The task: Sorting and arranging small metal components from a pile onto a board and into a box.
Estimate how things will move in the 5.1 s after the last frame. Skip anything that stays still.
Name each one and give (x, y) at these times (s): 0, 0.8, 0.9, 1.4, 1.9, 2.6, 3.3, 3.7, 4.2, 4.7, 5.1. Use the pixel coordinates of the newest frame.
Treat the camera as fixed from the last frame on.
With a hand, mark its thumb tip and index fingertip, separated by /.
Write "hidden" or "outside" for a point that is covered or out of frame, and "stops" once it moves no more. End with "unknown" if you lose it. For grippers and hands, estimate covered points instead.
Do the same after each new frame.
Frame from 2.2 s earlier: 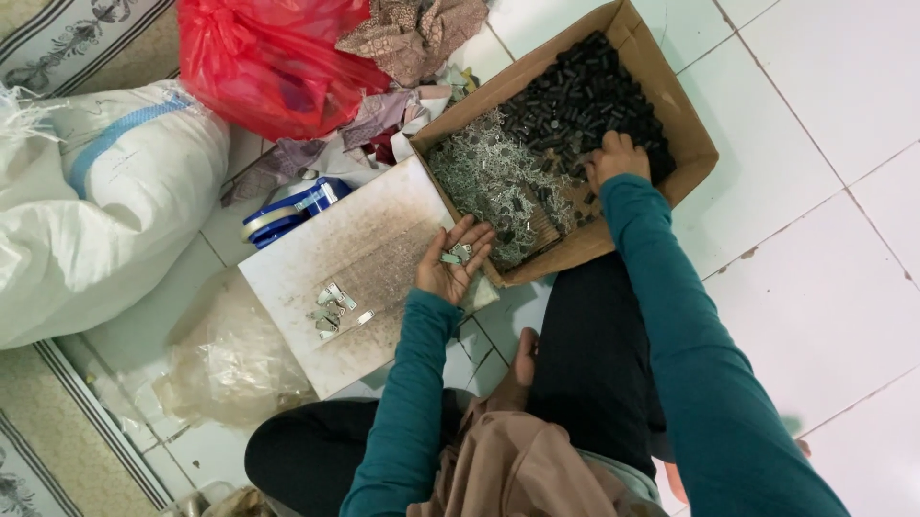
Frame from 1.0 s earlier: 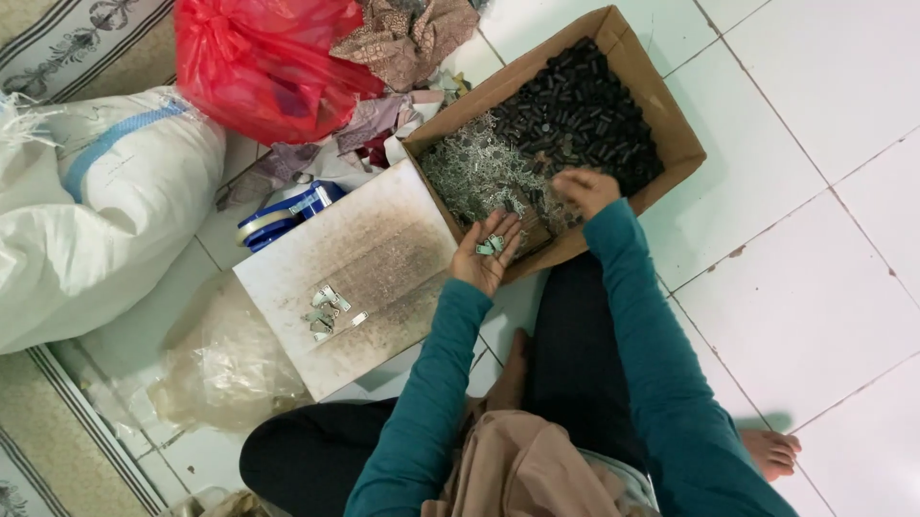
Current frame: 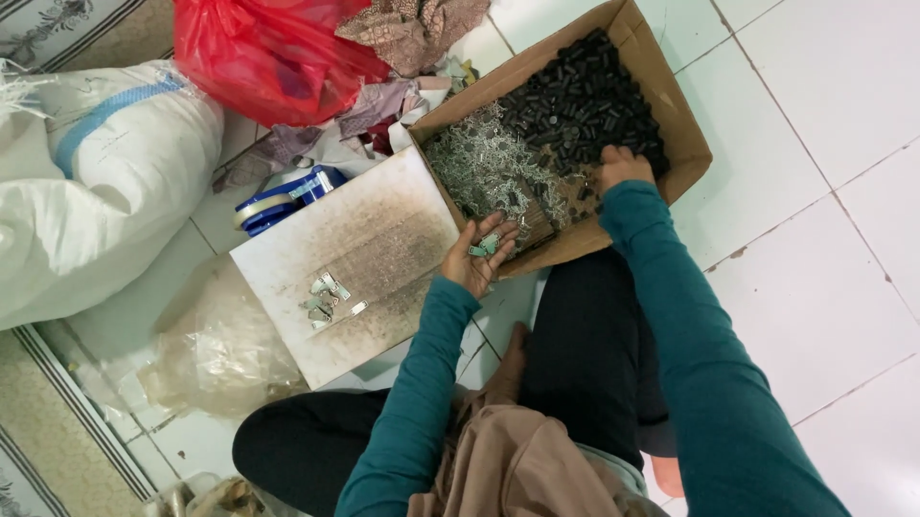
handful of flat metal tags: (483, 247) (489, 244) (489, 245) (482, 251) (347, 295) (309, 304) hidden hidden hidden hidden hidden
left hand: (470, 220)/(497, 213) (474, 217)/(502, 212) (473, 217)/(503, 212) (467, 226)/(489, 215) (323, 294)/(330, 273) (443, 205)/(454, 188) (459, 196)/(459, 195) (452, 189)/(451, 192) stops
right hand: (605, 176)/(607, 170) (591, 180)/(592, 174) (579, 183)/(580, 174) (497, 237)/(500, 231) (362, 289)/(358, 277) (530, 180)/(526, 170) (511, 231)/(513, 230) (506, 211)/(502, 205) (480, 231)/(488, 229) (502, 219)/(491, 195) (509, 234)/(505, 216)

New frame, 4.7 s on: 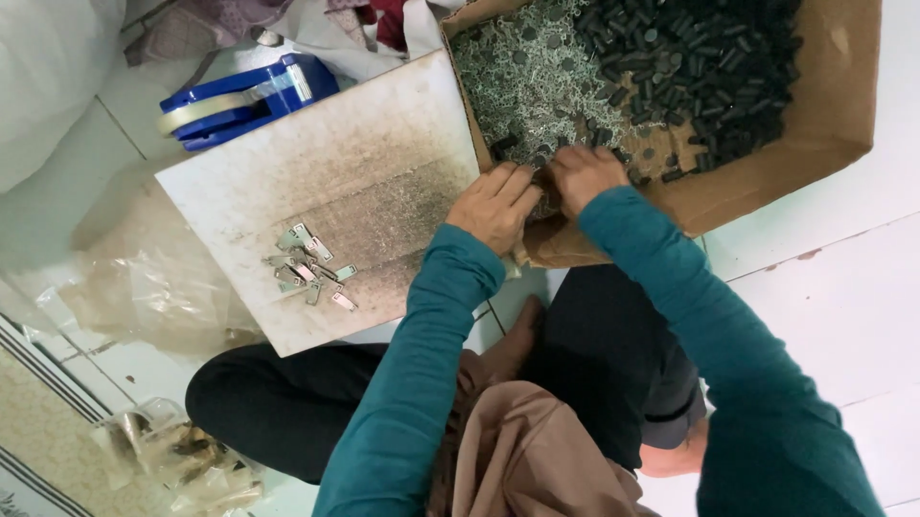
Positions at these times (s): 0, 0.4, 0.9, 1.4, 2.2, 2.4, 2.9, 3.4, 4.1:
right hand: (561, 198)/(555, 163) (563, 215)/(563, 191) (564, 228)/(570, 219) (567, 229)/(566, 222) (563, 213)/(566, 197) (556, 227)/(551, 200) (549, 213)/(551, 195) (600, 205)/(602, 191) (576, 203)/(581, 205)

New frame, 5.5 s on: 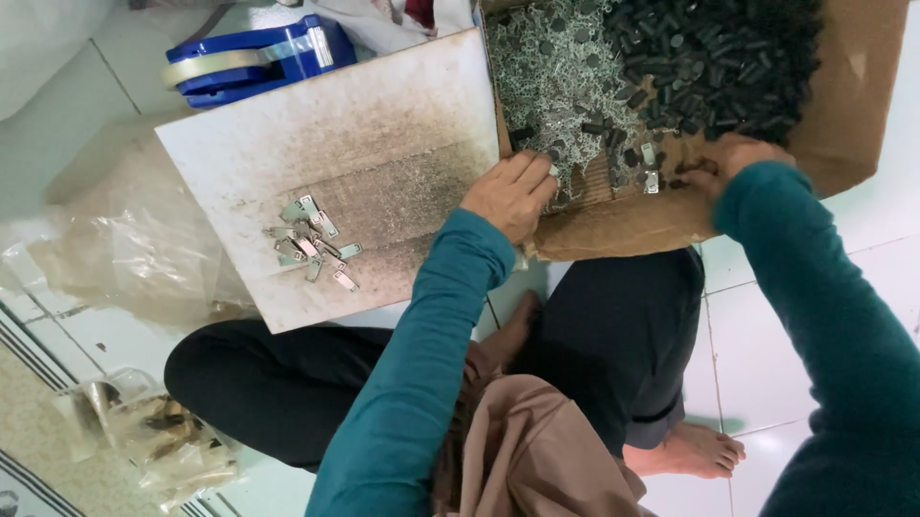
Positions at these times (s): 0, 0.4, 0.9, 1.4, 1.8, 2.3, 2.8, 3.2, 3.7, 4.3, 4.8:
right hand: (692, 176)/(697, 164) (639, 191)/(652, 183) (644, 155)/(667, 141) (654, 144)/(660, 132) (695, 136)/(691, 124) (666, 168)/(668, 141) (653, 160)/(654, 133) (646, 167)/(656, 151) (678, 149)/(688, 139) (648, 155)/(662, 147) (663, 149)/(660, 137)

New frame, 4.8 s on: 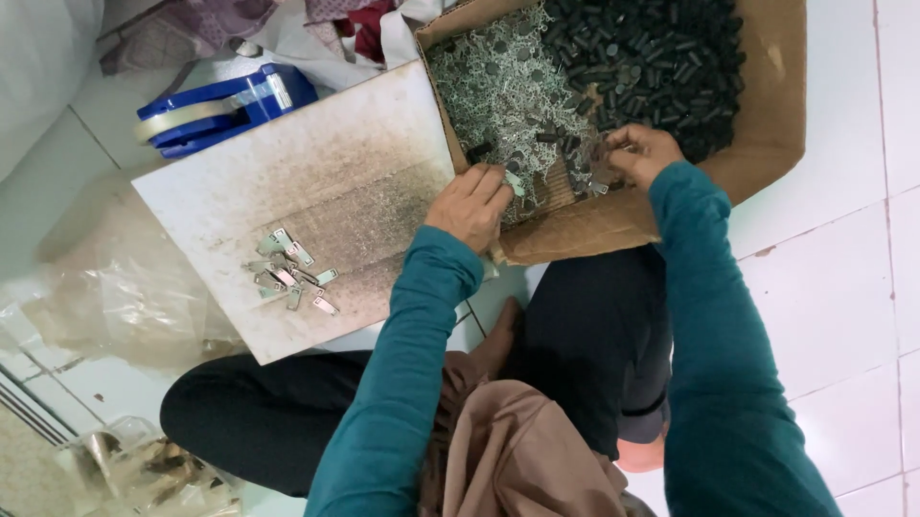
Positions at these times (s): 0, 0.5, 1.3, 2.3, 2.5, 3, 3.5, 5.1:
handful of flat metal tags: hidden (632, 163) hidden (514, 288) (476, 282) (353, 296) (335, 289) hidden
tangle of silver chains: (505, 98) (505, 98) (505, 98) (505, 98) (505, 98) (505, 98) (505, 98) (539, 78)
left hand: (500, 191)/(502, 192) (503, 189)/(503, 190) (498, 199)/(503, 201) (422, 365)/(444, 357) (376, 402)/(396, 395) (294, 423)/(295, 415) (245, 395)/(252, 380) (531, 241)/(552, 221)
right hand: (611, 157)/(608, 146) (640, 139)/(621, 146) (593, 189)/(597, 178) (546, 256)/(512, 246) (493, 249)/(464, 242) (378, 299)/(367, 282) (360, 319)/(338, 308) (532, 153)/(539, 137)

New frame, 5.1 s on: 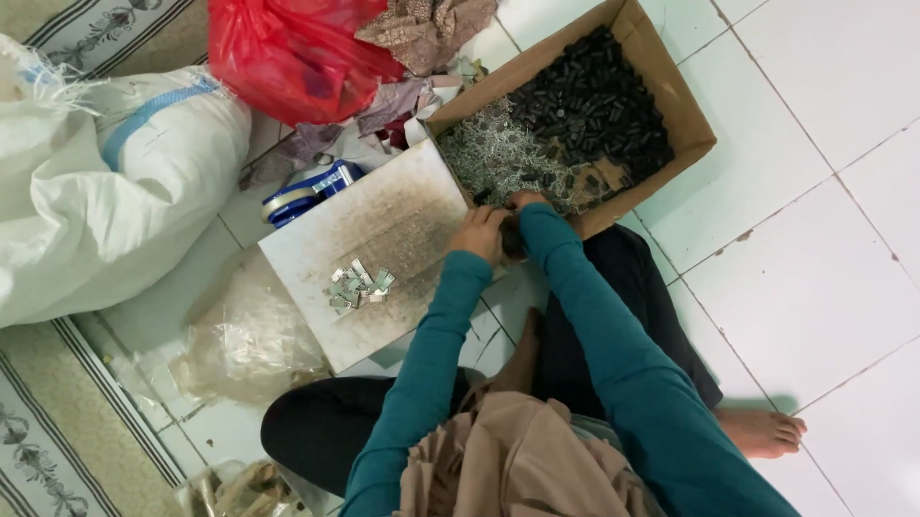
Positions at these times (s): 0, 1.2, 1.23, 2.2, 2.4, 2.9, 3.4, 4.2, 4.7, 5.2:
tangle of silver chains: (500, 155) (503, 153) (504, 154) (504, 153) (500, 157) (465, 169) stops
left hand: (495, 228)/(506, 210) (490, 212)/(498, 198) (490, 211)/(498, 198) (486, 215)/(501, 202) (487, 221)/(502, 208) (465, 273)/(476, 252) (427, 323)/(433, 299) (367, 361)/(347, 336) (368, 366)/(347, 346) (381, 348)/(371, 332)
right hand: (509, 206)/(513, 195) (532, 188)/(521, 182) (528, 190)/(518, 185) (535, 176)/(543, 179) (526, 192)/(527, 179) (511, 195)/(503, 185) (491, 187)/(488, 179) (420, 283)/(414, 258) (338, 320)/(320, 320) (311, 338)/(271, 341)

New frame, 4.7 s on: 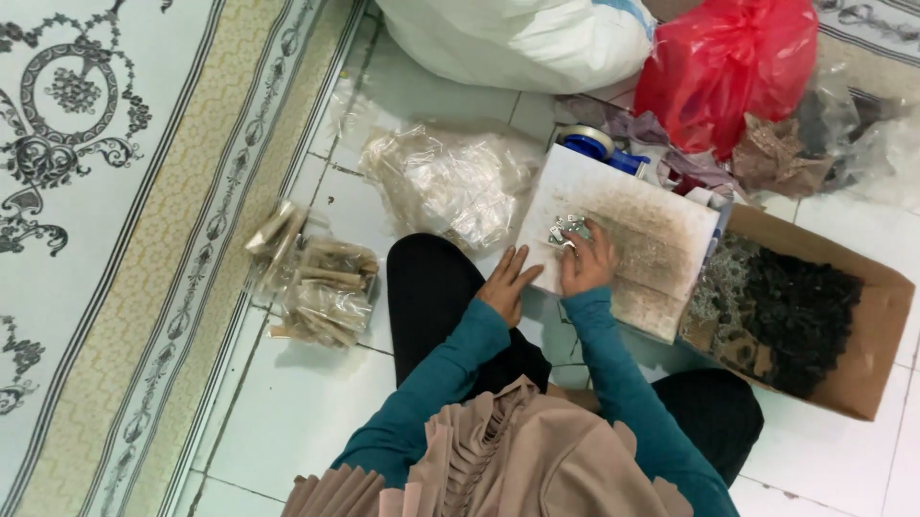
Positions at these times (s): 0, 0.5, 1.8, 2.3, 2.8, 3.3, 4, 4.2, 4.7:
small clear plastic bag: hidden hidden (578, 294) (530, 273) (529, 286) (530, 279) (535, 281) (542, 280) (530, 260)
left hand: (517, 288)/(543, 264) (517, 287)/(523, 270) (567, 278)/(567, 265) (501, 220)/(506, 215) (478, 232)/(443, 210) (549, 310)/(546, 303) (524, 287)/(532, 260) (536, 274)/(543, 254) (574, 244)/(582, 229)
right hand: (565, 245)/(560, 232) (463, 222)/(445, 191) (581, 333)/(588, 310) (568, 341)/(568, 328) (573, 317)/(575, 319) (538, 320)/(554, 323) (608, 235)/(610, 221) (605, 235)/(606, 227) (635, 246)/(640, 245)

